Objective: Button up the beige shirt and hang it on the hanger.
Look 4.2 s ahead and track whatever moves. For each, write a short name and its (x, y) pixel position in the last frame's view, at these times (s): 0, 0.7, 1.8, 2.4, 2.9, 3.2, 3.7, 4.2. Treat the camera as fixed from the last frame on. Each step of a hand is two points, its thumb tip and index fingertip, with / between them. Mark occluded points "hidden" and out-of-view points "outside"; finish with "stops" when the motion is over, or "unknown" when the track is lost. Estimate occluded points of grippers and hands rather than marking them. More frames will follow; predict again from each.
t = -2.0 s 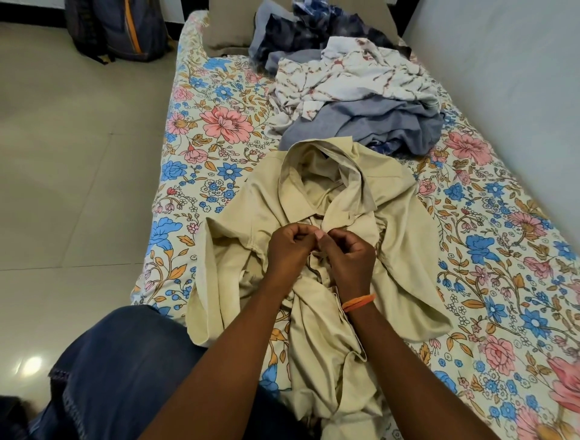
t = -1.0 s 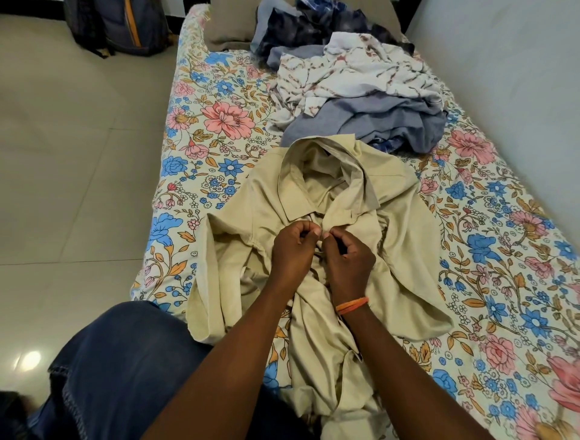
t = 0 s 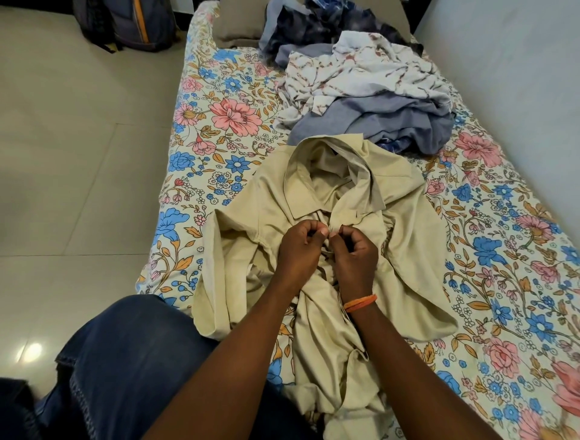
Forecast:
beige shirt: (326, 258) (325, 258) (334, 260) (330, 266) (332, 266) (333, 265) (333, 271) (333, 271)
left hand: (322, 229)/(327, 232) (320, 230)/(327, 230) (238, 259)/(201, 232) (225, 218)/(234, 242) (289, 271)/(280, 267) (300, 289)/(283, 271) (275, 318)/(275, 318) (285, 315)/(292, 324)
right hand: (333, 236)/(333, 234) (330, 238)/(332, 235) (305, 249)/(310, 236) (258, 250)/(243, 260) (293, 296)/(333, 265) (313, 320)/(318, 318) (318, 312)/(315, 320) (307, 319)/(302, 317)

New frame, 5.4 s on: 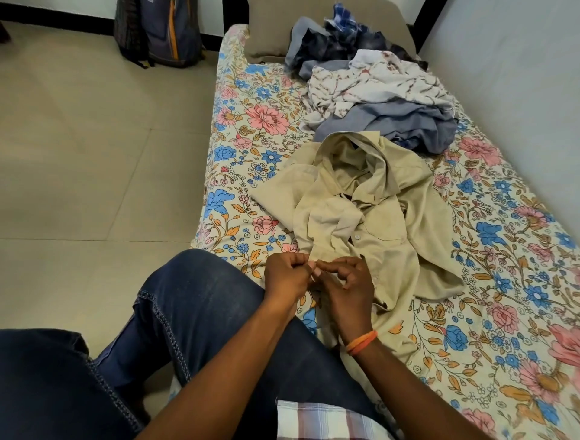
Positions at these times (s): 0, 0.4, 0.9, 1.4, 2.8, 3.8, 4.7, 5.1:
beige shirt: (361, 234) (360, 235) (360, 235) (360, 234) (360, 234) (361, 236) (359, 233) (372, 229)
left hand: (313, 266)/(320, 265) (315, 264)/(322, 263) (318, 265)/(320, 264) (316, 255)/(322, 258) (307, 254)/(314, 256) (311, 248)/(299, 236) (408, 292)/(412, 271) (448, 254)/(437, 234)
right hand: (317, 267)/(318, 263) (322, 262)/(329, 254) (332, 263)/(328, 260) (333, 260)/(328, 263) (316, 259)/(318, 257) (320, 248)/(320, 251) (422, 269)/(448, 263) (469, 196)/(466, 198)

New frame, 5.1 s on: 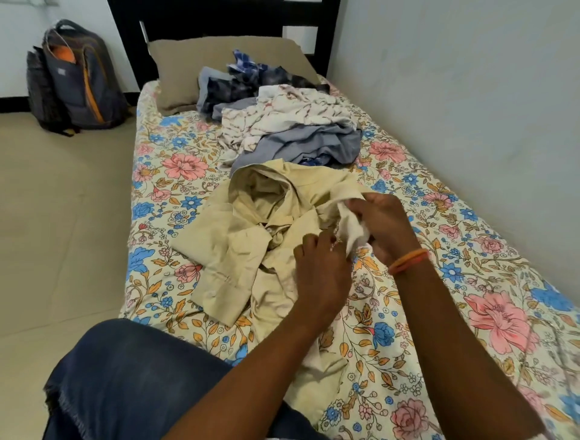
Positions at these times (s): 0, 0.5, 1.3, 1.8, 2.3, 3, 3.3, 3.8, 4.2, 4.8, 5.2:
beige shirt: (276, 254) (275, 262) (261, 266) (263, 265) (260, 265) (252, 266) (253, 267) (256, 266) stops
left hand: (350, 259)/(338, 244) (282, 230)/(291, 226) (260, 278)/(255, 275) (257, 314)/(224, 304) (250, 299)/(250, 300) (244, 292)/(245, 285) (251, 298)/(254, 289) (256, 304)/(261, 305) (250, 303)/(249, 304) (260, 309)/(263, 317) (257, 298)/(261, 299)
right hand: (347, 206)/(343, 209) (313, 267)/(314, 265) (281, 285)/(280, 276) (289, 294)/(295, 293) (277, 290)/(279, 282) (254, 295)/(256, 286) (256, 299)/(261, 289) (267, 306)/(257, 292) (270, 310)/(272, 296) (283, 314)/(277, 313) (263, 304)/(267, 307)

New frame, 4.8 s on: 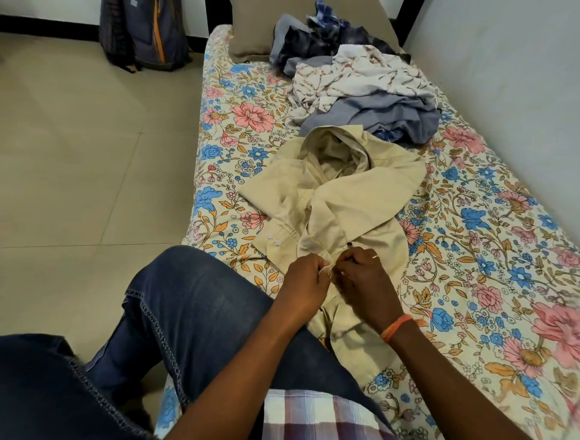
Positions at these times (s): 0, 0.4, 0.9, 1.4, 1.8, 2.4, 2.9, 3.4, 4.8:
left hand: (325, 267)/(326, 276) (325, 257)/(328, 258) (326, 259)/(332, 261) (329, 267)/(329, 268) (326, 260)/(328, 261) (317, 260)/(325, 249) (309, 277)/(319, 264) (310, 253)/(307, 260) (330, 253)/(336, 260)
right hand: (343, 278)/(338, 276) (328, 264)/(333, 267) (332, 263)/(334, 266) (329, 267)/(328, 270) (333, 259)/(326, 267) (338, 256)/(322, 221) (338, 258)/(334, 262) (331, 258)/(329, 256) (341, 262)/(340, 255)

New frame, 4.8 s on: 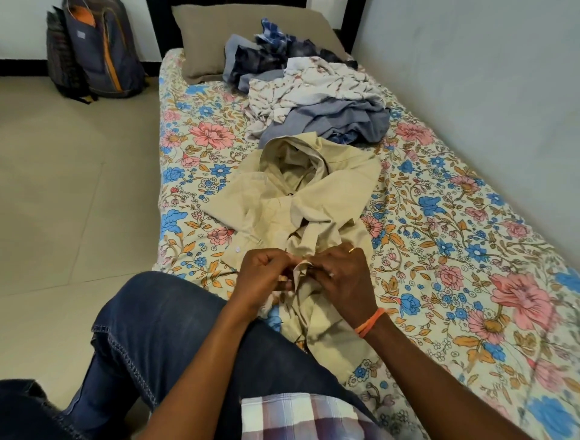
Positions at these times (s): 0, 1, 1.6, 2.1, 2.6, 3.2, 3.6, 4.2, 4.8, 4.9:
beige shirt: (297, 234) (304, 236) (304, 236) (304, 236) (304, 241) (294, 213) (248, 210) outside outside outside
metal wire hanger: hidden (495, 400) (521, 404) (390, 210) (322, 146) (302, 68) (220, 67) outside hidden hidden
left hand: (294, 258)/(300, 264) (484, 336)/(469, 337) (537, 413)/(506, 410) (381, 215)/(395, 208) (273, 161)/(252, 161) (203, 108)/(208, 109) (148, 91)/(144, 96) unknown
right hand: (307, 265)/(305, 258) (482, 343)/(493, 334) outside (417, 207)/(411, 210) (339, 141)/(334, 145) (318, 67)/(318, 74) (180, 113)/(215, 100) outside unknown

